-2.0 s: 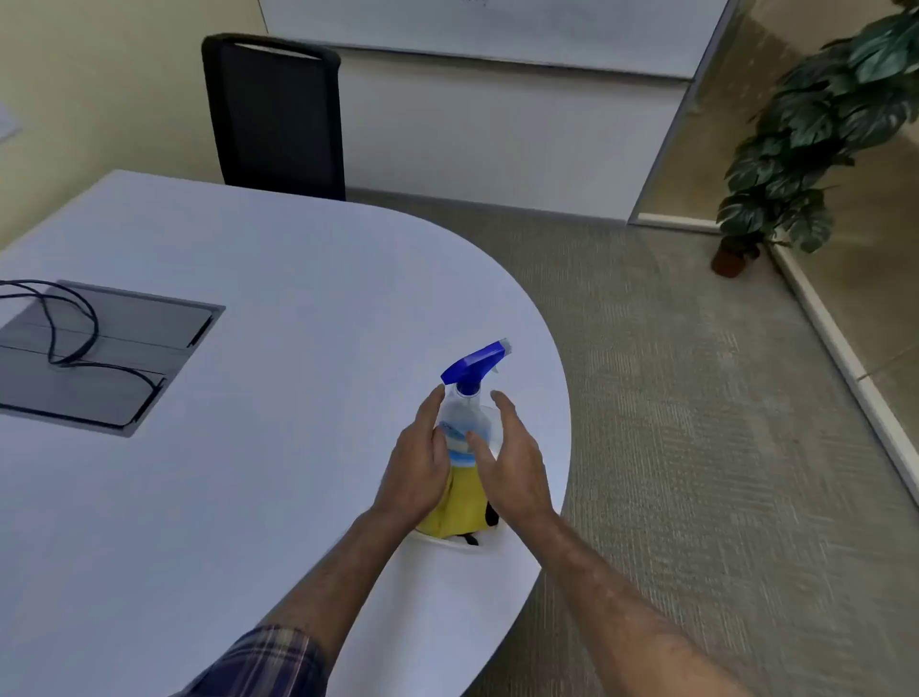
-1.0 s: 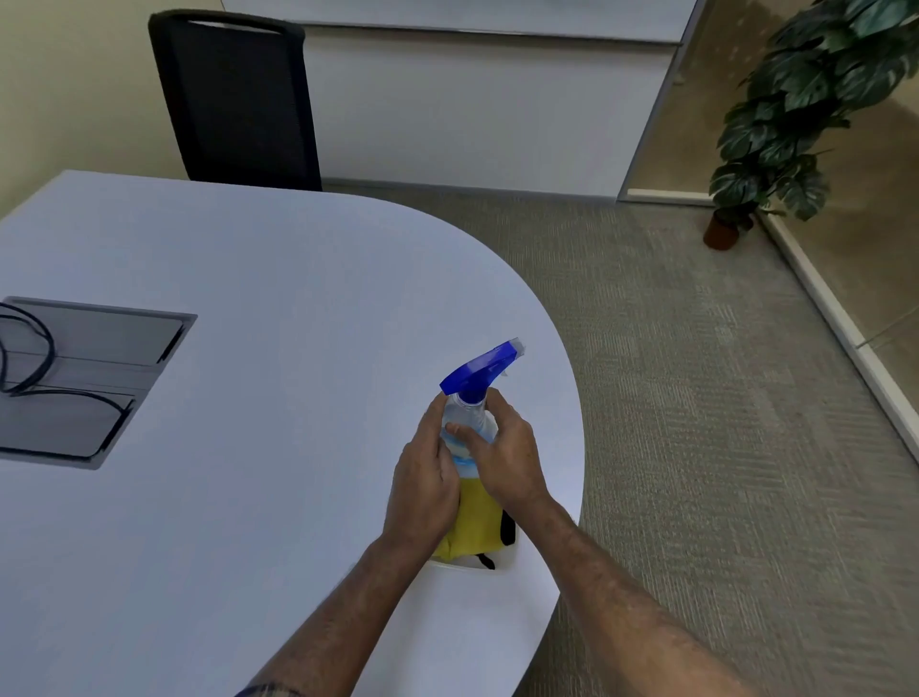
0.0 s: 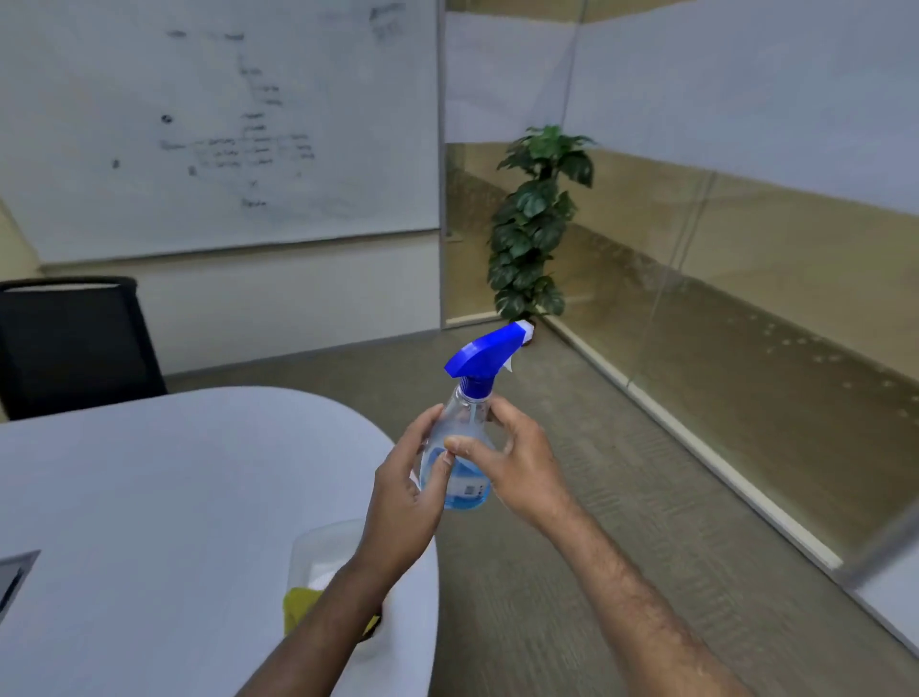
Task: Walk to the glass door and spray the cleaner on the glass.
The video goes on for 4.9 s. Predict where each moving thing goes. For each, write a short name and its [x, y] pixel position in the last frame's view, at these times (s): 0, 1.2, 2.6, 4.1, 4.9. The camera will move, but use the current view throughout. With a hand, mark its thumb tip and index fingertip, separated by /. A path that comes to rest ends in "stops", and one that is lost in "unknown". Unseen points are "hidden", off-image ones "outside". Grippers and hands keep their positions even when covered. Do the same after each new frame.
clear spray bottle with blue nozzle: [467, 425] outside hidden hidden hidden
left hand: [449, 450]/[444, 406] outside unknown
right hand: [449, 437]/[455, 408] outside unknown

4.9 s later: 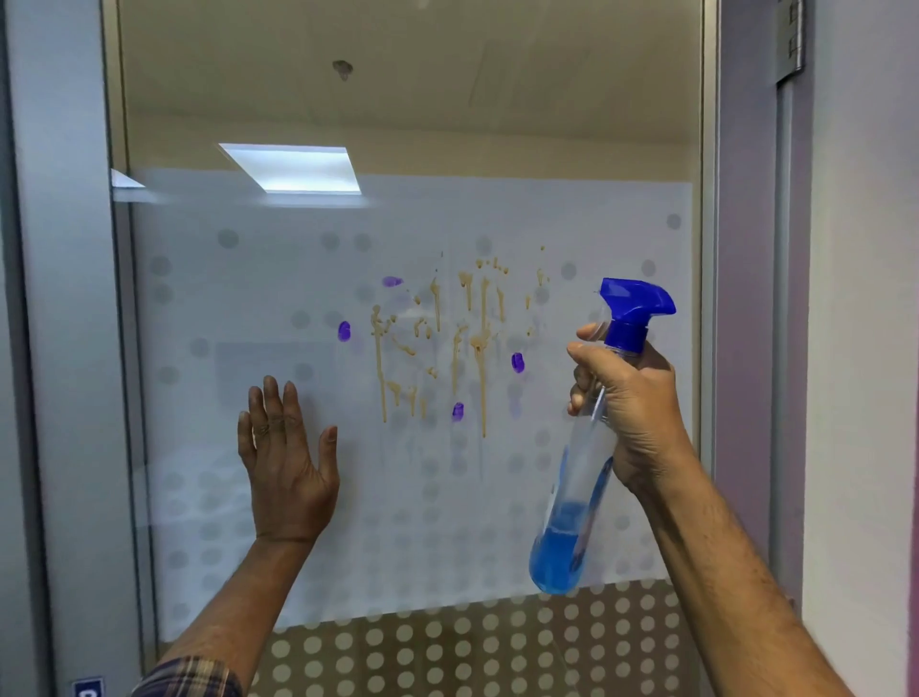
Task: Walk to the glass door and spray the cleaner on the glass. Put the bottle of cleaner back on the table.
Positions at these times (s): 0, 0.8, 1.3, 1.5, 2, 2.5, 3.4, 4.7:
clear spray bottle with blue nozzle: [593, 440] [495, 380] [430, 437] [438, 473] [490, 556] [554, 546] outside hidden
left hand: [322, 426]/[277, 387] [324, 425]/[278, 388] [324, 426]/[281, 387] [323, 426]/[281, 386] [323, 425]/[279, 387] [323, 427]/[279, 387] outside unknown
right hand: [574, 344]/[581, 329] [465, 290]/[471, 280] [378, 352]/[381, 343] [383, 384]/[389, 374] [443, 467]/[447, 456] [535, 446]/[544, 430] [487, 573]/[507, 562] unknown

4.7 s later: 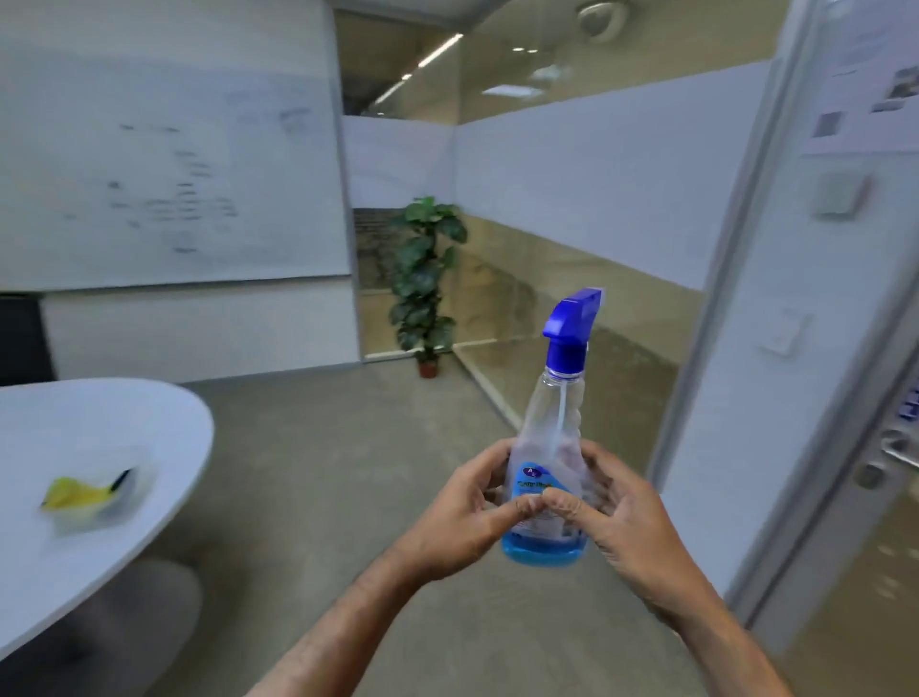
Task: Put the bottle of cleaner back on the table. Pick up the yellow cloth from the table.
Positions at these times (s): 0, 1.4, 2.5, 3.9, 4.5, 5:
clear spray bottle with blue nozzle: [554, 438] [94, 350] [112, 406] [112, 416] stops
left hand: [539, 495]/[540, 459] [93, 372]/[85, 356] [104, 425]/[101, 415] [100, 436]/[93, 428] [83, 480]/[69, 478] [62, 482]/[57, 481]
right hand: [544, 501]/[550, 449] [99, 375]/[115, 358] [112, 423]/[126, 409] [119, 428]/[128, 415] [117, 488]/[113, 474] [105, 473]/[104, 467]

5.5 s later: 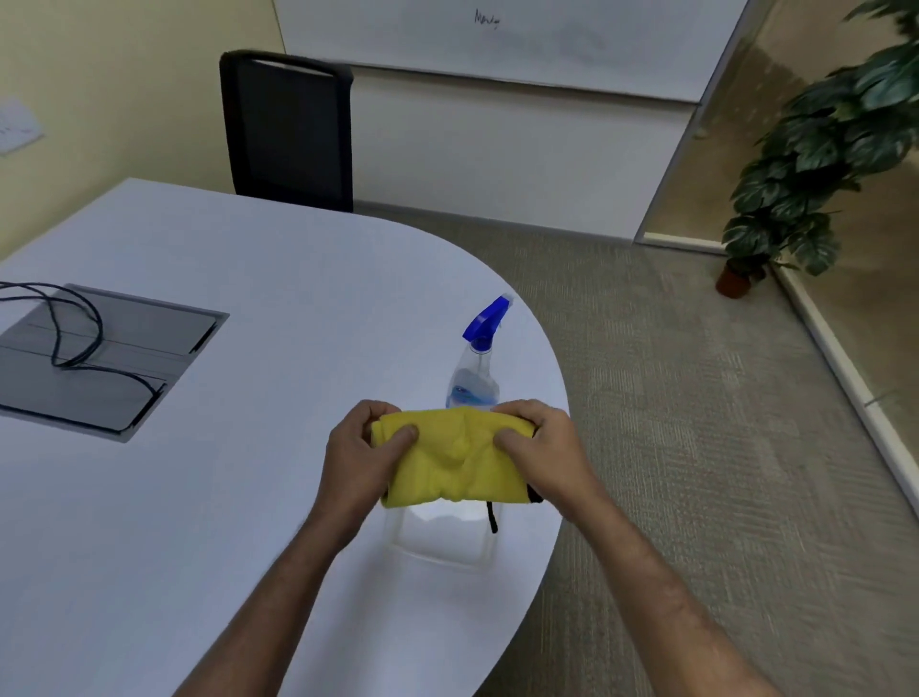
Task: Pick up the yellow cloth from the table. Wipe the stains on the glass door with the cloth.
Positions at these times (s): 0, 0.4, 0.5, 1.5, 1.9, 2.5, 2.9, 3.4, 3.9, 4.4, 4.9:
yellow cloth with black trim: [455, 457] [654, 478] [782, 530] hidden hidden hidden hidden hidden hidden hidden hidden
left hand: [407, 431]/[402, 421] [564, 414]/[570, 406] [664, 462]/[662, 439] unknown
right hand: [504, 434]/[491, 413] [715, 462]/[709, 431] [841, 507]/[841, 474] unknown

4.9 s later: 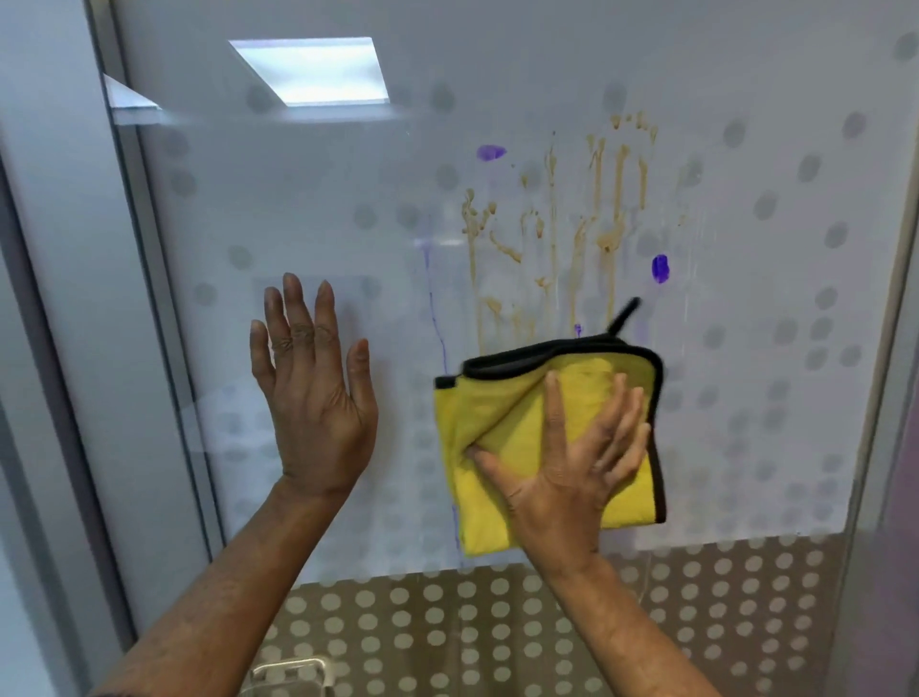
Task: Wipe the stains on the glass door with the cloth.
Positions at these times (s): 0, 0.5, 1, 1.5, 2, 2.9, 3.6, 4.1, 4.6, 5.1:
yellow cloth with black trim: [550, 446] [465, 511] [474, 400] [481, 265] [670, 225] [572, 368] [640, 194] [486, 366] [623, 428] [754, 276]
left hand: [348, 337]/[311, 285] [335, 341]/[310, 290] [331, 343]/[314, 293] [325, 341]/[295, 287] [341, 339]/[300, 282] [356, 322]/[310, 269] [370, 323]/[320, 263] [323, 325]/[307, 283] [379, 321]/[333, 270] [394, 324]/[335, 269]
right hand: [471, 441]/[552, 368] [401, 502]/[459, 432] [429, 373]/[480, 313] [445, 219]/[477, 154] [668, 168]/[725, 129] [559, 359]/[594, 311] [588, 132]/[670, 95] [410, 380]/[453, 280] [584, 413]/[615, 362] [733, 255]/[749, 252]

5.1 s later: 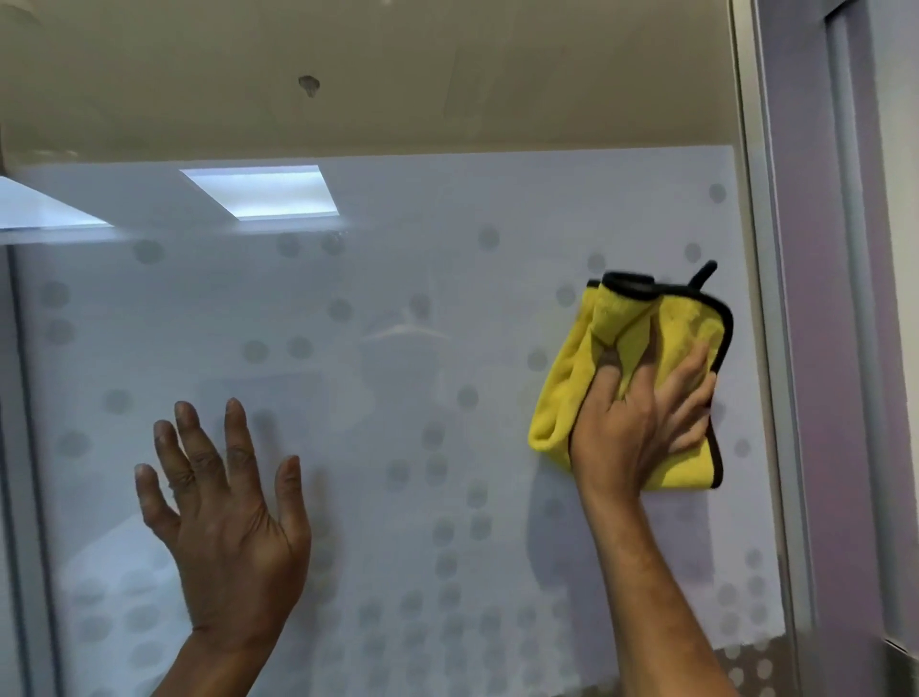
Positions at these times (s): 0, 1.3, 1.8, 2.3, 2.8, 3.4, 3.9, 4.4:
yellow cloth with black trim: [636, 382] [645, 482] [489, 278] [337, 405] [412, 554] [594, 484] [515, 334] [453, 550]
left hand: [281, 461]/[217, 408] [268, 461]/[214, 406] [283, 458]/[223, 404] [287, 465]/[219, 411] [278, 477]/[210, 424] [289, 471]/[210, 423] [282, 473]/[212, 422] [254, 508]/[285, 456]
right hand: [613, 366]/[631, 359] [620, 463]/[644, 444] [438, 276]/[462, 219] [301, 431]/[291, 361] [366, 583]/[356, 506] [561, 467]/[587, 437] [466, 328]/[494, 291] [424, 585]/[409, 508]

